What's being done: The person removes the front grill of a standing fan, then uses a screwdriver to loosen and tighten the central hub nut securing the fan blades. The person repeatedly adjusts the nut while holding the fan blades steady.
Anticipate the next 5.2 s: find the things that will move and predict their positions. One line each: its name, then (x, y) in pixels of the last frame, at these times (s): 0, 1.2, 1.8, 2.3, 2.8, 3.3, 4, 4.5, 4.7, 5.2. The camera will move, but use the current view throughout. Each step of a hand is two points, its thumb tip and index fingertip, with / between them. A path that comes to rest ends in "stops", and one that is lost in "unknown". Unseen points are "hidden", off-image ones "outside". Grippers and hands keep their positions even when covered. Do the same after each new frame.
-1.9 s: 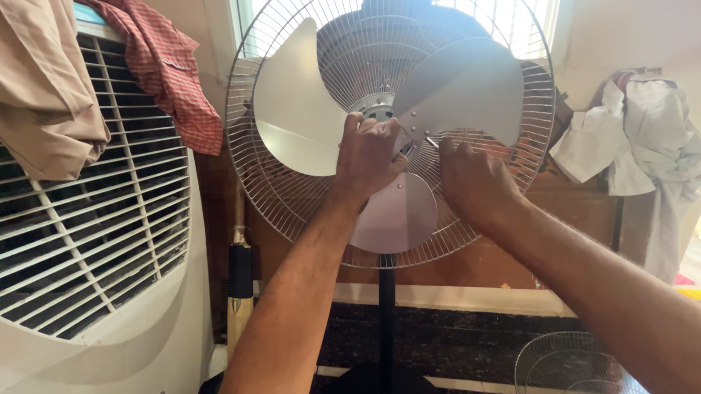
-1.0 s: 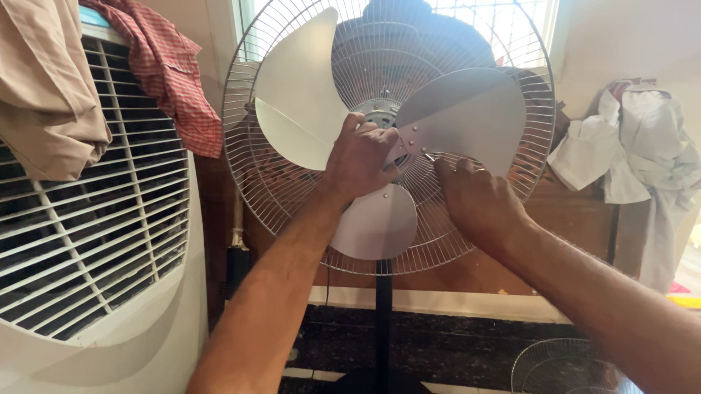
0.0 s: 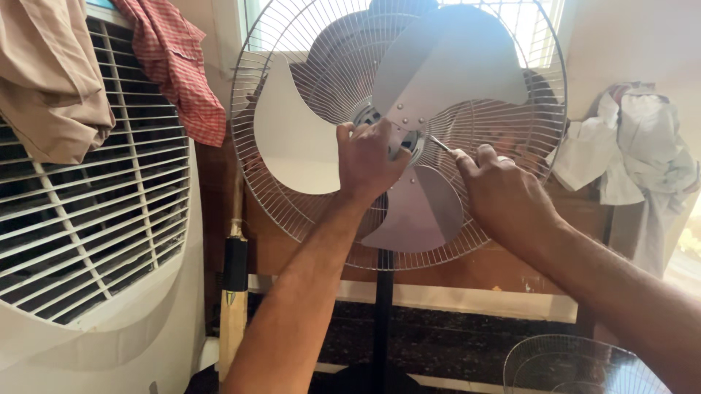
blue-handled screwdriver: (459, 156) (442, 160) (440, 161) (439, 160) (439, 163) (437, 162) (436, 157) stops
right hand: (478, 180)/(459, 148) (457, 180)/(436, 151) (454, 182)/(435, 156) (456, 184)/(434, 152) (457, 188)/(435, 155) (453, 189)/(433, 154) (450, 176)/(429, 148) (450, 171)/(431, 145) stops

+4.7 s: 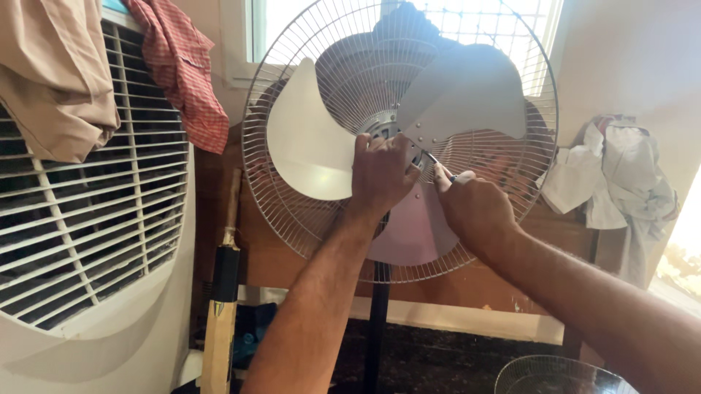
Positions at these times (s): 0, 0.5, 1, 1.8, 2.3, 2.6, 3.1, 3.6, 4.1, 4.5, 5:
blue-handled screwdriver: (448, 174) (449, 173) (449, 172) (452, 172) (461, 180) (464, 233) (488, 219) (518, 149) (494, 134) (476, 135) (442, 130)
left hand: (415, 165)/(404, 147) (415, 163)/(402, 147) (414, 165)/(401, 149) (414, 166)/(400, 150) (415, 170)/(406, 152) (423, 176)/(408, 149) (420, 181)/(421, 154) (389, 159)/(366, 148) (389, 178)/(375, 171) (411, 183)/(397, 141) (403, 161)/(398, 142)
right hand: (456, 188)/(438, 162) (459, 188)/(437, 160) (462, 189)/(436, 161) (462, 191)/(443, 159) (477, 206)/(453, 166) (493, 258)/(461, 221) (510, 243)/(479, 195) (528, 185)/(523, 143) (514, 163)/(491, 125) (502, 158)/(473, 127) (470, 146)/(441, 126)

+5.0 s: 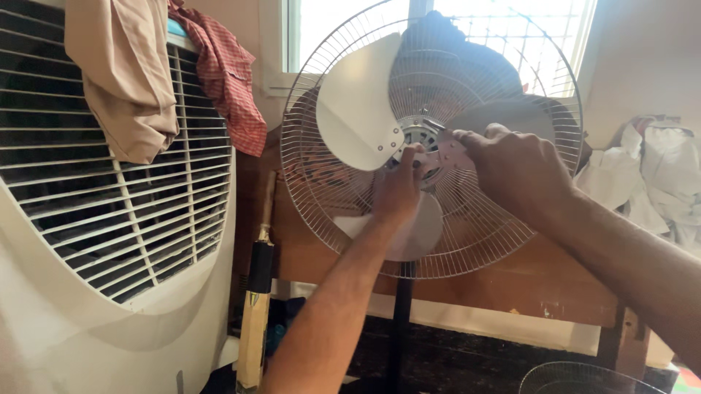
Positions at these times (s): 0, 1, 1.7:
blue-handled screwdriver: (457, 135) (442, 134) (434, 144)
right hand: (483, 149)/(457, 132) (455, 147)/(440, 131) (450, 162)/(448, 153)

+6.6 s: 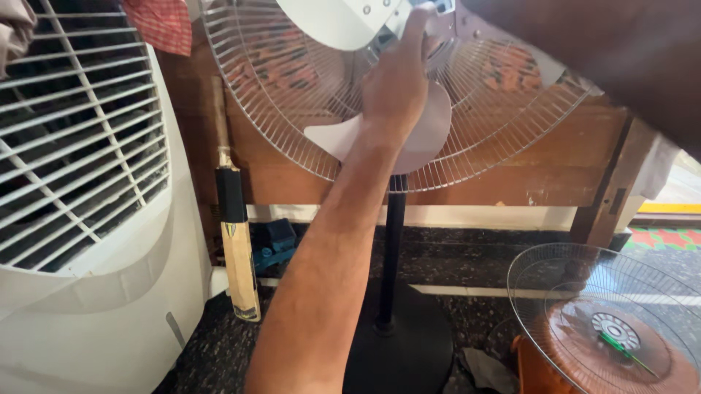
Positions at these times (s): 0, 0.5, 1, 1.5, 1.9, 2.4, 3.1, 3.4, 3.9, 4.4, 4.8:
three-blade metal fan rotor: (427, 26) (427, 42) (427, 41) (424, 41) (424, 42) (422, 40) (414, 56) (414, 49) (421, 53) (408, 46) (411, 43)
blue-handled screwdriver: hidden hidden hidden outside outside outside outside (431, 30) (360, 77) (323, 147) (313, 87)
left hand: (428, 42)/(425, 16) (429, 55)/(430, 30) (429, 53)/(430, 27) (430, 51)/(427, 32) (430, 52)/(427, 33) (427, 51)/(424, 30) (437, 71)/(402, 22) (415, 50)/(420, 72) (366, 68)/(382, 89) (321, 145)/(328, 146) (314, 98)/(311, 83)
right hand: (480, 27)/(477, 21) (476, 4)/outside (474, 10)/(468, 2) (479, 10)/outside (478, 14)/(474, 7) (452, 30)/(461, 16) (456, 22)/outside (449, 61)/(458, 1) (442, 66)/(429, 21) (413, 63)/(376, 47) (405, 66)/(397, 60)

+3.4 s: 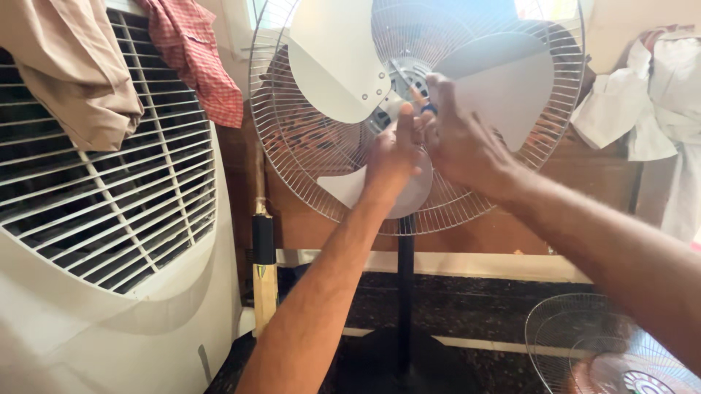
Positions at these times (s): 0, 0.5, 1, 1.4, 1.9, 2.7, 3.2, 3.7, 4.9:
blue-handled screwdriver: (417, 96) (366, 133) (337, 187) (329, 141) (340, 133) (347, 127) (351, 126) (354, 122) (355, 122)
left hand: (407, 111)/(417, 126) (370, 125)/(384, 141) (335, 186)/(341, 187) (329, 149)/(329, 137) (343, 134)/(339, 130) (352, 132)/(347, 126) (356, 131)/(354, 130) stops
right hand: (430, 120)/(433, 77) (426, 123)/(414, 91) (409, 120)/(378, 109) (402, 123)/(396, 118) (408, 120)/(399, 110) (402, 117)/(395, 107) (401, 119)/(392, 107) (401, 120)/(394, 110) (400, 116)/(398, 115)

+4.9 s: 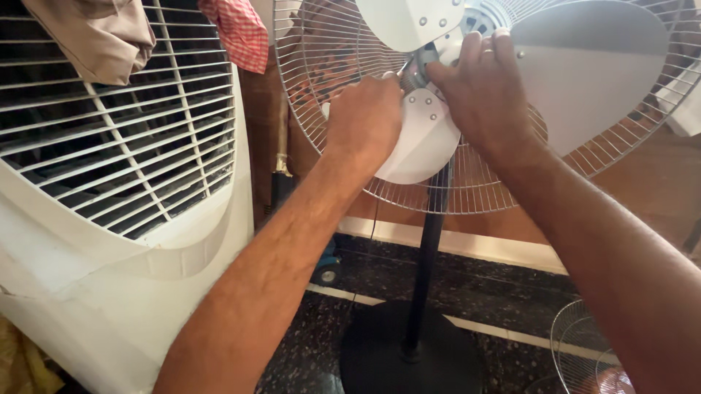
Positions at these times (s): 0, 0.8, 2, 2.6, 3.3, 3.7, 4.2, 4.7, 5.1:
left hand: (393, 93)/(389, 95) (379, 95)/(391, 86) (389, 96)/(380, 89) (389, 79)/(381, 81) (389, 90)/(379, 87) (387, 88)/(377, 86) (390, 92)/(380, 89) (392, 85)/(382, 85) (394, 91)/(381, 90)

